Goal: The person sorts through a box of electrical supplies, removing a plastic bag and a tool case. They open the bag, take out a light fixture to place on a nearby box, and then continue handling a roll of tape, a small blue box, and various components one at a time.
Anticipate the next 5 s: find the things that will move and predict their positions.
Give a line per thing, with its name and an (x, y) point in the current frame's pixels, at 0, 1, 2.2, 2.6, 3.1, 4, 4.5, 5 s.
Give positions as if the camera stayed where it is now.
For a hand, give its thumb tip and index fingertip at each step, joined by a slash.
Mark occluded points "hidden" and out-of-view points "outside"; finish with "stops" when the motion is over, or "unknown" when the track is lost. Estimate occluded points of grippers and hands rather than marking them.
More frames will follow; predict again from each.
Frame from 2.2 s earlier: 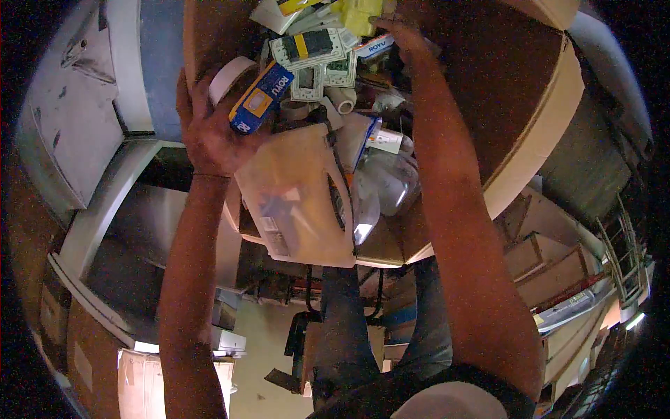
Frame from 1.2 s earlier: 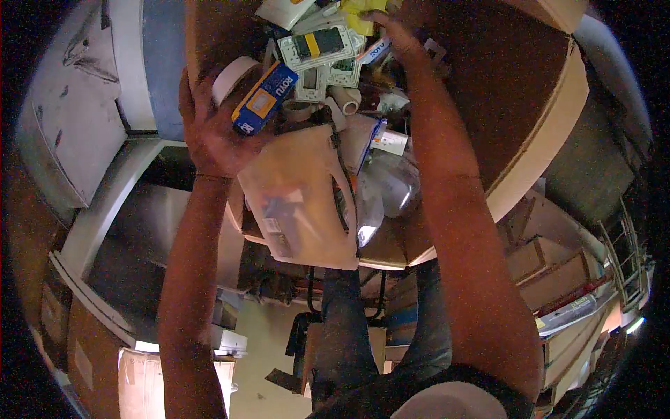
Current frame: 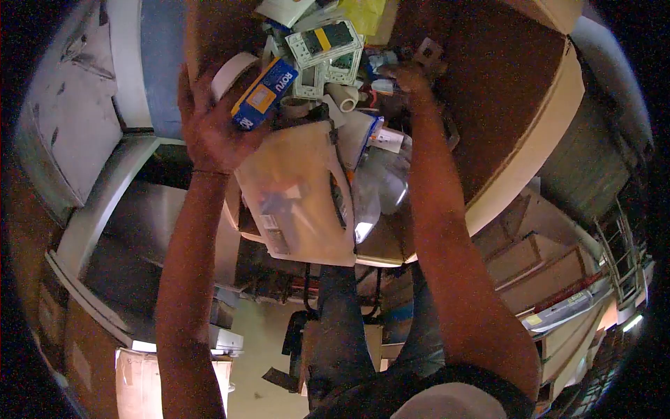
blue and white ROYU plastic packet: (381, 71) (429, 20) (271, 19) stops
white square wall plate: (428, 51) (428, 51) (428, 51) (428, 51) (433, 53) (441, 55) (436, 49) (428, 61)
dark fixture in clear wrapping: hidden hidden hidden hidden hidden (419, 56) (408, 58) (397, 71)
small clear bag with white part: hidden hidden hidden hidden hidden (425, 81) (416, 80) (413, 98)
right hand: (386, 67)/(391, 58) (437, 16)/outside (370, 24)/(389, 20) (389, 55)/(401, 49) (407, 50)/(418, 44) (435, 59)/(441, 53) (424, 65)/(432, 49) (421, 77)/(425, 60)

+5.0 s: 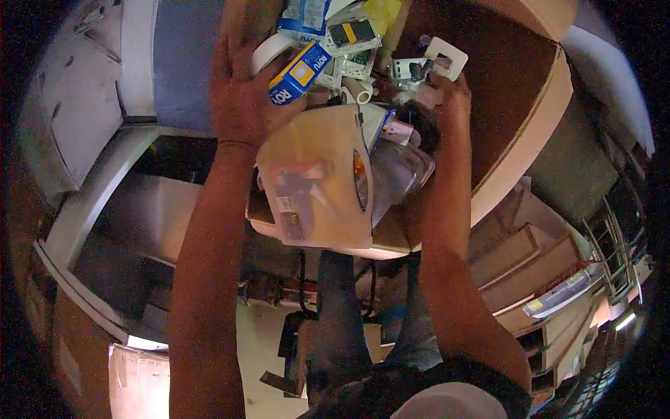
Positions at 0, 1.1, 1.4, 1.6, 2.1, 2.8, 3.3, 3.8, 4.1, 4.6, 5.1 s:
white square wall plate: (445, 59) (427, 103) (481, 72) (556, 59) hidden (588, 325) (575, 306) (584, 304) (585, 302) stops
dark fixture in clear wrapping: (408, 70) (395, 113) (430, 82) (490, 69) hidden (574, 318) (572, 292) stops
small clear bag with white part: (421, 95) (404, 136) (442, 112) (502, 104) hidden (561, 323) (551, 305) (552, 301) (552, 303) (563, 319) (568, 325)
left hand: (295, 93)/(285, 54) (299, 95)/(285, 52) (292, 103)/(282, 60) (295, 101)/(283, 57) (285, 96)/(267, 55) (307, 85)/(307, 52) (303, 83)/(284, 42) (309, 82)/(299, 44) (303, 85)/(280, 42) (299, 83)/(280, 42) (300, 79)/(269, 37)
right hand: (433, 74)/(437, 60) (415, 120)/(420, 108) (470, 91)/(475, 72) (562, 93)/(560, 58) unknown

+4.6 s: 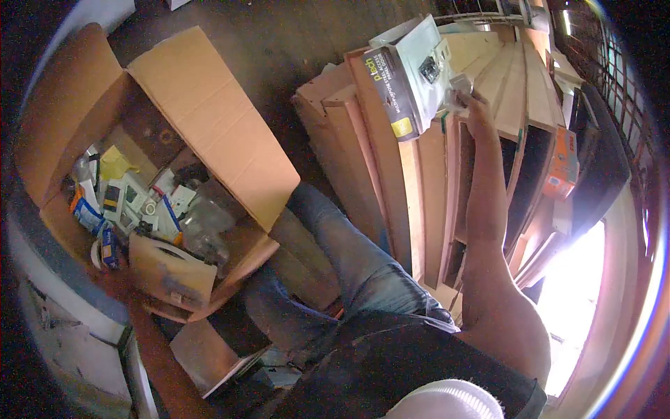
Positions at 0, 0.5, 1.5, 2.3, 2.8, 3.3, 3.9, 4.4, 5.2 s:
small clear bag with white part: (459, 90) (461, 87) (132, 191) (81, 222) stops
right hand: (459, 93)/(455, 87) (462, 88)/(458, 80) (134, 187)/(134, 186) (148, 142)/(149, 139) (144, 140)/(144, 135) (142, 162)/(143, 157) (141, 157)/(143, 150) (146, 156)/(149, 148) (160, 126)/(158, 134)

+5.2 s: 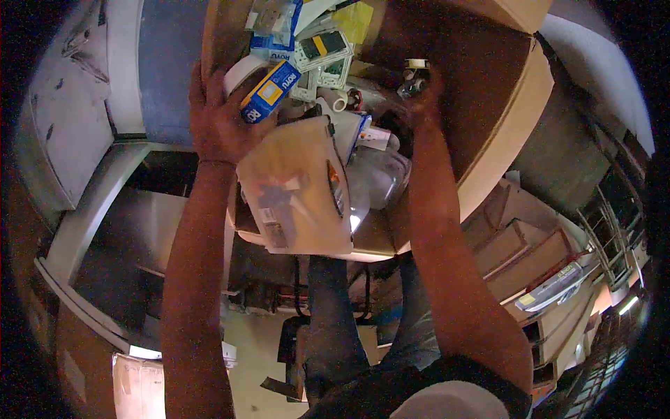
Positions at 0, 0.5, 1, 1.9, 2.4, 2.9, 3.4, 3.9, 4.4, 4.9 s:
small yellow tape roll: (417, 65) (355, 70) stops
green and white switch module: hidden hidden hidden hidden hidden (410, 25) (514, 161) (398, 129) hidden hidden
small clear packet with dark part: (411, 86) (395, 99) hidden hidden hidden (412, 54) (469, 196) (377, 141) hidden hidden
right hand: (429, 64)/(416, 63) (378, 93)/(388, 90) (400, 50)/(410, 44) (393, 69)/(402, 59) (398, 68)/(407, 58) (405, 41)/(413, 28) (514, 174)/(491, 135) (375, 129)/(384, 115) (405, 27)/(410, 23) (396, 29)/(401, 24)

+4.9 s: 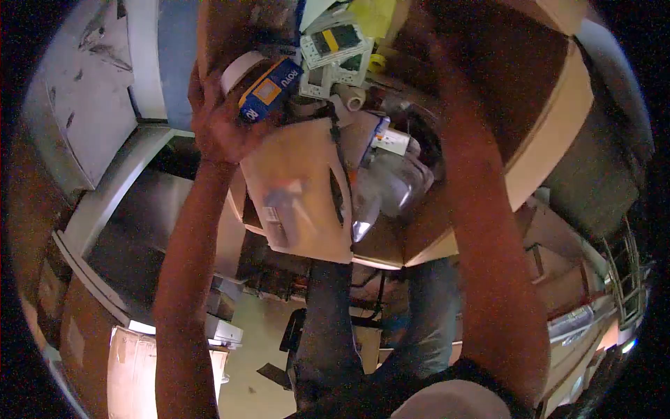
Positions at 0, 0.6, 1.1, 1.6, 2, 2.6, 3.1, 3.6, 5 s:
small blue ROYU box: (269, 89) (271, 90) (270, 91) (278, 89) (243, 124) (406, 298) (485, 390) outside (509, 400)
white tape roll: (243, 71) (244, 72) (243, 72) (250, 76) hidden hidden hidden (488, 418) hidden
green and white switch module: hidden hidden (413, 34) (495, 303) (562, 379) (577, 342) stops
small clear packet with dark part: hidden hidden hidden hidden (552, 369) (564, 343) stops
left hand: (273, 105)/(262, 70) (271, 103)/(261, 66) (271, 109)/(258, 69) (278, 101)/(271, 68) (247, 113)/(223, 102) (399, 302)/(409, 277) (482, 404)/(508, 371) outside/(481, 398) (497, 396)/(527, 390)
right hand: (422, 23)/(428, 18) (411, 20)/(417, 14) (411, 23)/(412, 19) (484, 312)/(499, 287) (568, 367)/(564, 363) (558, 367)/(563, 352) (477, 411)/(511, 361) outside/(488, 416) (465, 410)/(487, 410)

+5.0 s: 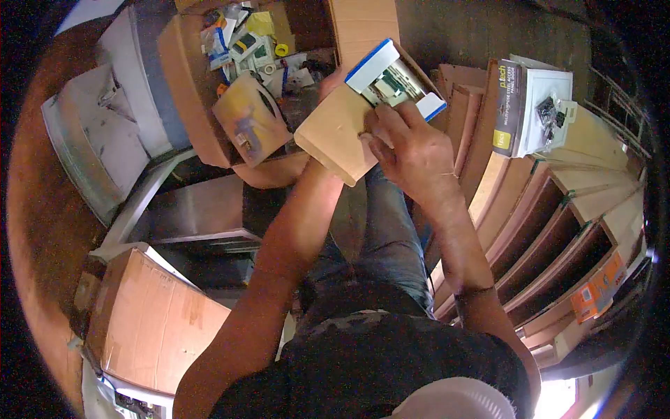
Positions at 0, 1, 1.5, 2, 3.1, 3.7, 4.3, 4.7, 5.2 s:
small blue ROYU box: (389, 92) (409, 103) (433, 113) (495, 95) (483, 100) (476, 81) (477, 86) (458, 78) (475, 82)
green and white switch module: (559, 119) (559, 119) (563, 113) (538, 116) (486, 110) (466, 92) (465, 91) (464, 90) hidden
left hand: (320, 69)/(367, 60) (343, 66)/(379, 67) (382, 64)/(412, 71) (472, 60)/(491, 72) (462, 62)/(481, 73) (430, 47)/(455, 51) (459, 59)/(478, 56) (427, 46)/(448, 41) (416, 41)/(446, 37)
right hand: (376, 143)/(379, 114) (539, 125)/(542, 124) (562, 115)/(567, 120) (541, 129)/(554, 114) (516, 144)/(541, 117) (454, 162)/(495, 118) (475, 114)/(495, 100) (467, 143)/(503, 100) (496, 103)/(524, 85)

